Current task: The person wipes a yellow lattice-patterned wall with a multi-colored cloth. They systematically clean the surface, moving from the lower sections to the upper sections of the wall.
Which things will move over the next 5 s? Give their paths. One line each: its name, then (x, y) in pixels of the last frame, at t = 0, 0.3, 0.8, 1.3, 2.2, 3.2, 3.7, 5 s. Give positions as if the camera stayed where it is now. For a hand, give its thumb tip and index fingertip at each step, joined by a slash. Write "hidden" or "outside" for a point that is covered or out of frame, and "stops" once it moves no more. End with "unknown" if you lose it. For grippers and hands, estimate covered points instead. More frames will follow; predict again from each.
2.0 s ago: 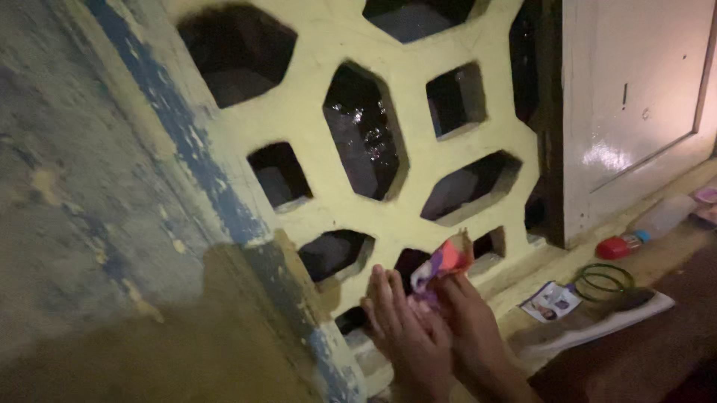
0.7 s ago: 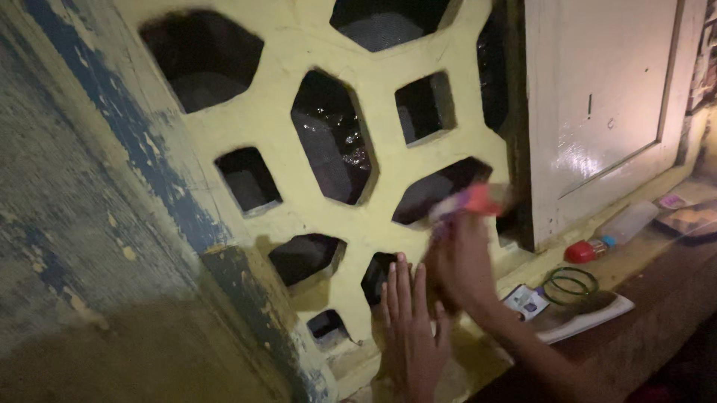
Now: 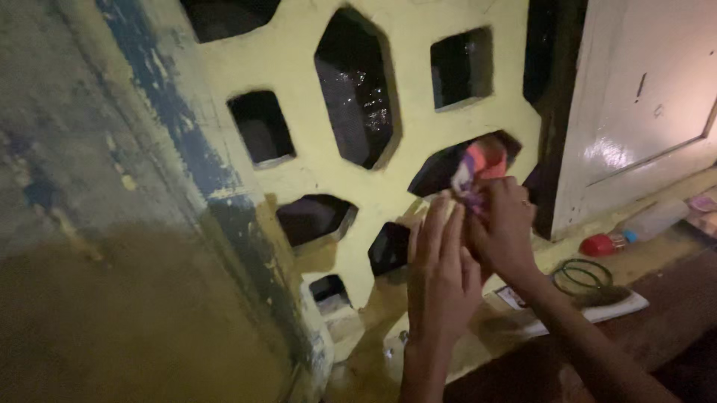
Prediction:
multi-colored orange cloth: (477, 170) (520, 210) (515, 201) (482, 226) (499, 216) (557, 228) (508, 239) (533, 213)
left hand: (463, 248)/(455, 203) (487, 208)/(472, 169) (476, 226)/(447, 193) (477, 227)/(447, 194) (474, 234)/(452, 194) (480, 290)/(479, 250) (490, 301)/(494, 268) (419, 169)/(383, 120)
right hand: (474, 216)/(480, 186) (480, 244)/(490, 213) (494, 234)/(502, 211) (475, 282)/(477, 250) (524, 228)/(520, 215) (484, 199)/(481, 182) (464, 215)/(465, 182) (455, 215)/(441, 188)

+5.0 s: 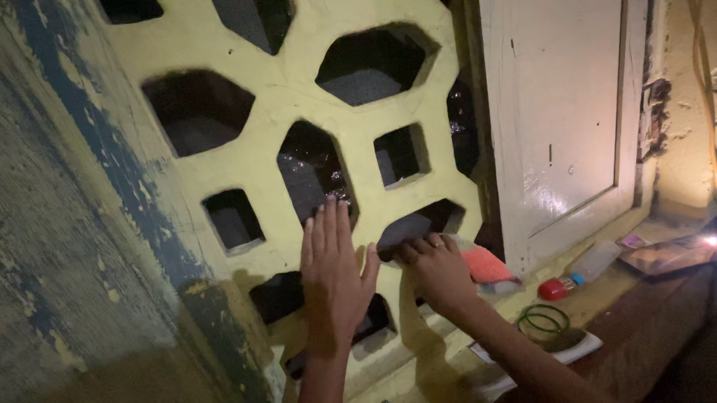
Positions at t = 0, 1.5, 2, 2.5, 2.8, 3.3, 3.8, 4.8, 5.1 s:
multi-colored orange cloth: (479, 265) (427, 232) (421, 228) (451, 212) (432, 246) (426, 271) (323, 285) (356, 240) (360, 271)
left hand: (371, 241)/(336, 203) (377, 246)/(339, 236) (381, 257)/(338, 227) (386, 246)/(339, 194) (391, 225)/(364, 191) (398, 250)/(367, 231) (298, 246)/(312, 236) (339, 163)/(329, 155) (346, 180)/(340, 195)
right hand: (414, 274)/(399, 250) (393, 204)/(383, 190) (401, 193)/(385, 196) (447, 166)/(424, 168) (409, 175)/(389, 190) (409, 198)/(393, 214) (409, 196)/(409, 171) (386, 228)/(391, 183) (390, 224)/(395, 190)

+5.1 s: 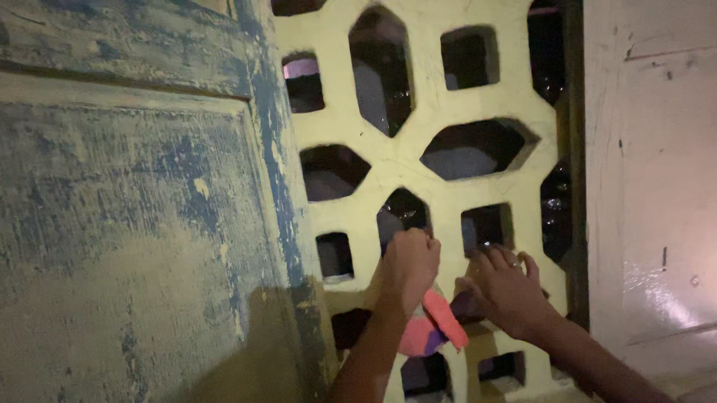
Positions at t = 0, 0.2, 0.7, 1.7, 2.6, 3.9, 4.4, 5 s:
multi-colored orange cloth: (431, 322) (422, 299) (437, 254) (439, 293) (385, 228) (376, 291) (377, 312) (393, 334)
left hand: (435, 239)/(427, 250) (427, 214)/(427, 218) (402, 192)/(403, 189) (369, 214)/(361, 200) (362, 200)/(344, 176) (366, 215)/(341, 180) (376, 227)/(339, 177) (377, 234)/(352, 197)
right hand: (467, 287)/(479, 256) (467, 289)/(474, 253) (467, 295)/(476, 250) (430, 226)/(420, 250) (370, 201)/(366, 225) (362, 220)/(353, 228) (361, 238)/(356, 250) (367, 278)/(385, 282)

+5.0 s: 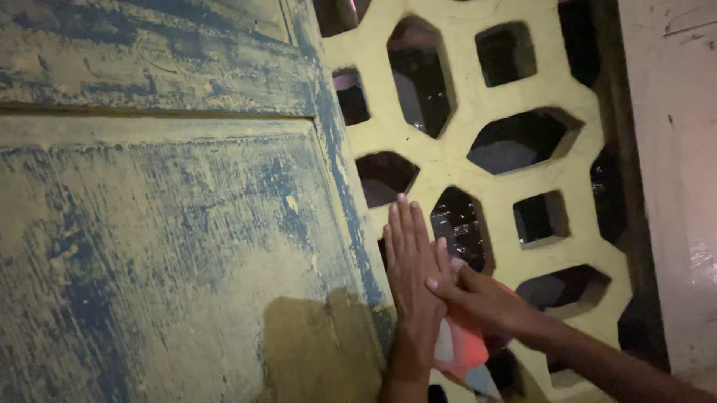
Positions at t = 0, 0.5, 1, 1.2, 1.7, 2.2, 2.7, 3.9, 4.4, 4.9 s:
multi-colored orange cloth: (465, 336) (484, 325) (455, 322) (462, 321) (486, 321) (477, 285) (484, 353) (433, 155) (395, 172) (440, 126)
left hand: (439, 239)/(411, 206) (439, 232)/(409, 197) (434, 219)/(408, 187) (434, 219)/(411, 186) (431, 226)/(410, 191) (427, 228)/(405, 195) (426, 228)/(405, 193) (451, 196)/(400, 159) (386, 170)/(361, 137) (417, 177)/(408, 140)
right hand: (432, 283)/(445, 286) (460, 254)/(469, 238) (434, 262)/(435, 229) (438, 289)/(431, 264) (466, 296)/(456, 276) (473, 308)/(458, 274) (466, 312)/(458, 277) (450, 173)/(454, 142) (381, 239)/(376, 199) (442, 193)/(434, 156)

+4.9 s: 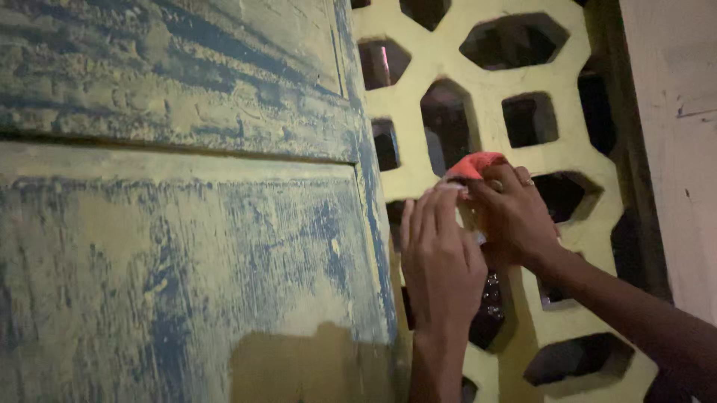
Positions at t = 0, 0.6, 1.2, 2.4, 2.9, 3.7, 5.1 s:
multi-colored orange cloth: (473, 177) (500, 192) (537, 165) (587, 158) (578, 153) (567, 225) (606, 243)
left hand: (459, 226)/(452, 190) (462, 224)/(443, 186) (515, 242)/(501, 193) (556, 259)/(508, 220) (555, 256)/(506, 220) (526, 260)/(491, 226) (562, 264)/(529, 228)
right hand: (471, 242)/(466, 205) (478, 228)/(454, 198) (506, 188)/(505, 174) (562, 174)/(571, 134) (580, 169)/(579, 130) (531, 225)/(533, 228) (598, 270)/(595, 253)

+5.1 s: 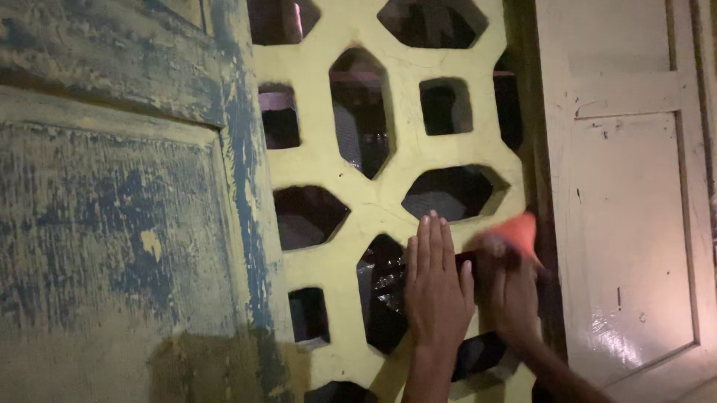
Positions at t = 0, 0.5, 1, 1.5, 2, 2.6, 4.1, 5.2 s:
multi-colored orange cloth: (510, 237) (497, 241) (495, 247) (510, 242) (528, 311) (493, 318) (519, 345) (488, 315)
left hand: (468, 260)/(438, 220) (482, 264)/(448, 217) (488, 270)/(450, 221) (490, 273)/(452, 222) (493, 275)/(458, 223) (485, 273)/(454, 224) (481, 298)/(463, 228) (471, 272)/(471, 232)
right hand: (501, 265)/(500, 247) (487, 280)/(487, 267) (463, 275)/(465, 268) (494, 253)/(502, 240) (479, 326)/(470, 290) (493, 325)/(485, 277) (513, 334)/(507, 311) (465, 345)/(448, 324)

